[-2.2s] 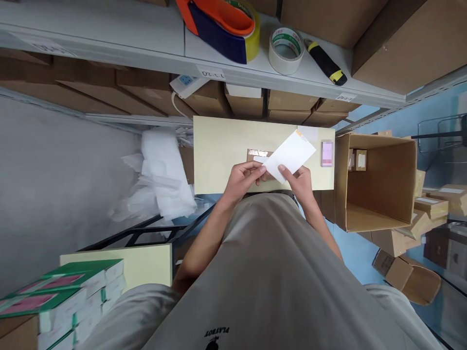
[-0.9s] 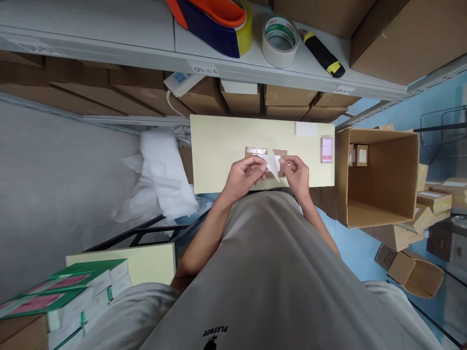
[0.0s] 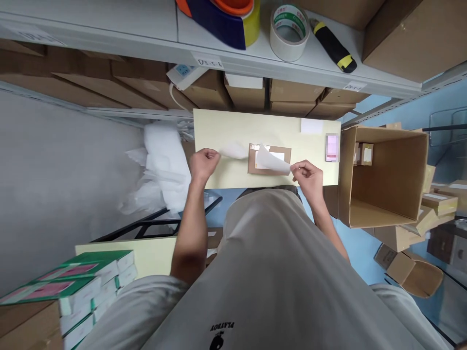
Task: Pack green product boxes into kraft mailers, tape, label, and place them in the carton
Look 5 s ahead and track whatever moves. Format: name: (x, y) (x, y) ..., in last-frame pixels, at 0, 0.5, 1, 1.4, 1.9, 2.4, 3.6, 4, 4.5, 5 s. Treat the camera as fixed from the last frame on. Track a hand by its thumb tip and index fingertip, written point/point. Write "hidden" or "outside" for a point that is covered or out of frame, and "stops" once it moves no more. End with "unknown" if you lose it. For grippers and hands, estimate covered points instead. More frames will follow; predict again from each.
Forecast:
white adhesive label: (271, 161) (275, 166) (282, 156) (283, 159) (285, 157) (267, 164) (269, 165) (270, 161) stops
right hand: (291, 168)/(291, 170) (284, 166)/(285, 169) (289, 160)/(289, 165) (289, 162)/(289, 166) (280, 161)/(281, 167) (289, 168)/(289, 171) (283, 171)/(283, 172) (283, 161)/(285, 164) stops

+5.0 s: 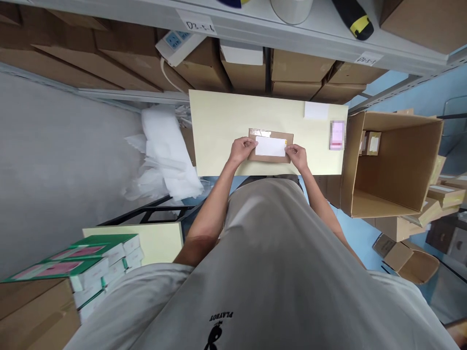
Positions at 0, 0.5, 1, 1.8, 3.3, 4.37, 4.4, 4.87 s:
left hand: (258, 143)/(255, 145) (258, 144)/(255, 146) (256, 144)/(255, 146) (256, 144)/(254, 146) (266, 145)/(255, 145) (273, 157)/(268, 139) (272, 157)/(268, 139) (267, 167)/(268, 151)
right hand: (284, 147)/(285, 151) (285, 148)/(285, 151) (285, 148)/(284, 151) (285, 148)/(284, 151) (280, 141)/(286, 150) (279, 156)/(279, 142) (280, 156)/(279, 143) (277, 166)/(276, 152)

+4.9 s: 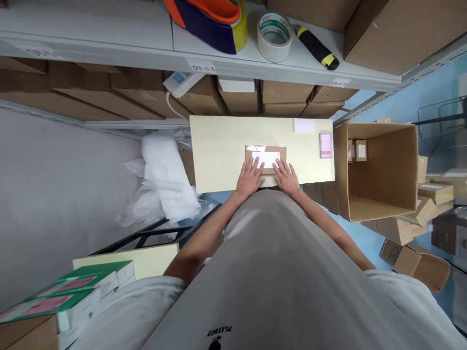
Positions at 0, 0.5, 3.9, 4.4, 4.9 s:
left hand: (264, 178)/(264, 163) (255, 178)/(236, 163) (347, 178)/(347, 176) (355, 175)/(356, 175) (352, 176)/(349, 178)
right hand: (273, 176)/(272, 164) (275, 178)/(283, 167) unknown

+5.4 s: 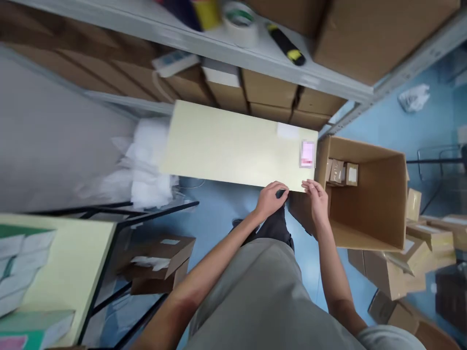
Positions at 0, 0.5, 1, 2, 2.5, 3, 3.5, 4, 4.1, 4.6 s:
green product box: (33, 331) (33, 331) (33, 331) outside (15, 347) (9, 342) (105, 223) (197, 157) (210, 149) (223, 137)
left hand: (286, 191)/(290, 192) (41, 302)/(57, 289) outside outside unknown
right hand: (310, 184)/(306, 182) (18, 300)/(52, 276) outside outside outside outside (80, 243)/(121, 218) (178, 155)/(208, 126) (199, 139)/(222, 120) (233, 123)/(244, 125)

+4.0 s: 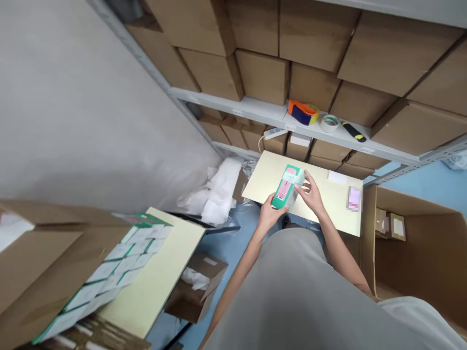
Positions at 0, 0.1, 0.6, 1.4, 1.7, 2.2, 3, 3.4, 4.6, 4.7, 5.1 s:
green product box: (287, 188) (294, 183) (300, 176) (302, 171) (302, 167) (294, 168) (298, 174) stops
left hand: (288, 207)/(279, 194) (293, 202)/(285, 187) (301, 172)/(294, 165) (302, 149)/(300, 149) (296, 166)/(293, 167) (295, 180)/(287, 176) (293, 188)/(288, 184) (294, 186)/(283, 180) (293, 184)/(292, 185) (294, 185)/(291, 184) (295, 187)/(286, 183)
right hand: (294, 185)/(302, 170) (303, 177)/(309, 167) (312, 168)/(312, 169) (294, 187)/(303, 184) (299, 178)/(297, 181) (300, 168)/(307, 160) (305, 159)/(305, 152) (300, 158)/(306, 151) (307, 158)/(307, 154) (307, 157)/(307, 153) (304, 159)/(308, 155)

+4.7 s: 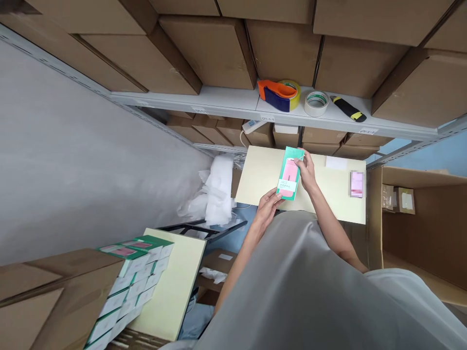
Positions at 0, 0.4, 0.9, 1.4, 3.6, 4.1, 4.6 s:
left hand: (283, 193)/(281, 189) (285, 195)/(275, 188) (285, 195)/(275, 186) (279, 193)/(279, 191) (287, 187)/(282, 185) (310, 192)/(300, 189) (281, 182)/(276, 174)
right hand: (294, 157)/(296, 147) (291, 159)/(297, 150) (295, 155)/(298, 148) (298, 158)/(300, 151) (295, 163)/(297, 169) (291, 162)/(293, 175) (293, 161)/(292, 169)

